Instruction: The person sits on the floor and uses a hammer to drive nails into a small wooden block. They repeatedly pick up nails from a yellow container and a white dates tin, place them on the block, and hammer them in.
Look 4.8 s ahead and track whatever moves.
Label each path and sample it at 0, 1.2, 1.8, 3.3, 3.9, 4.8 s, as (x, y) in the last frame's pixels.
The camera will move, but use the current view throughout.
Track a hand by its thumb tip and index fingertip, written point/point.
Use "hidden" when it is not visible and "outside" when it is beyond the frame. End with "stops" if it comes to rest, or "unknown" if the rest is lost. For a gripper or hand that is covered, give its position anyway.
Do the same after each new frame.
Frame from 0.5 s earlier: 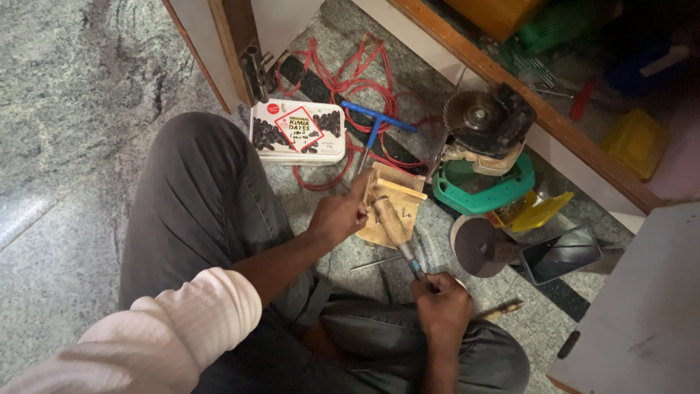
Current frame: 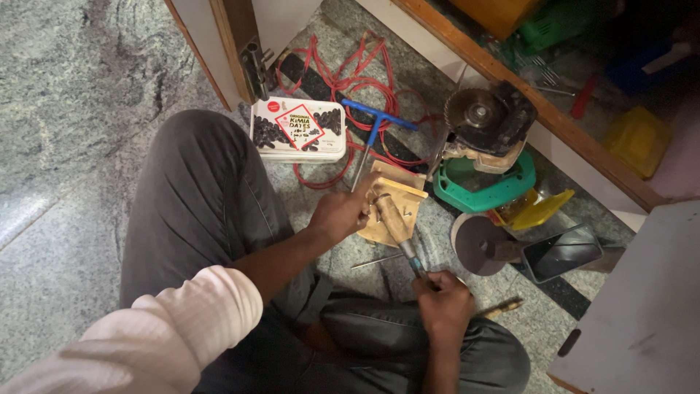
wooden-handled chisel: (402, 241) (402, 245) (399, 263) (418, 266) (421, 286) (413, 280)
left hand: (363, 221)/(374, 172) (363, 220)/(377, 168) (360, 219)/(361, 211) (348, 184)/(357, 179) (326, 197)/(326, 195) (382, 240)/(379, 244)
right hand: (419, 280)/(428, 278) (416, 292)/(422, 286) (390, 308)/(385, 301) (397, 311)/(410, 299) (406, 315)/(405, 306) (401, 310)/(396, 309)

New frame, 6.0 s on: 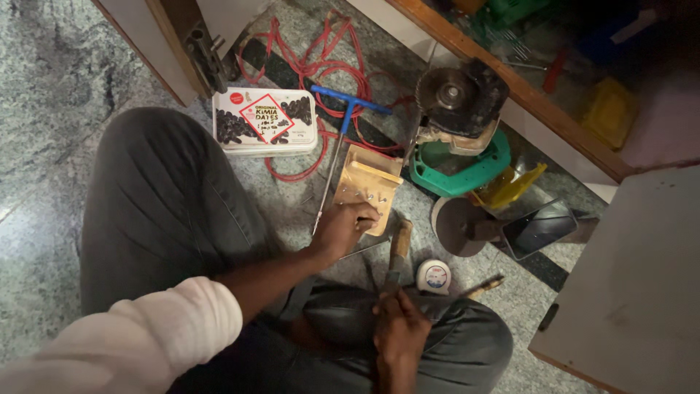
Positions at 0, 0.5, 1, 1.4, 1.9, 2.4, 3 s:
left hand: (373, 225)/(375, 218) (370, 225)/(371, 224) (368, 228)/(372, 222) (368, 226)/(373, 210) (367, 226)/(373, 209) (365, 227)/(373, 208) (366, 224)/(373, 203)
right hand: (387, 297)/(380, 294) (387, 298)/(379, 298) (384, 302)/(385, 294) (377, 309)/(383, 294) (369, 308)/(383, 291) stops

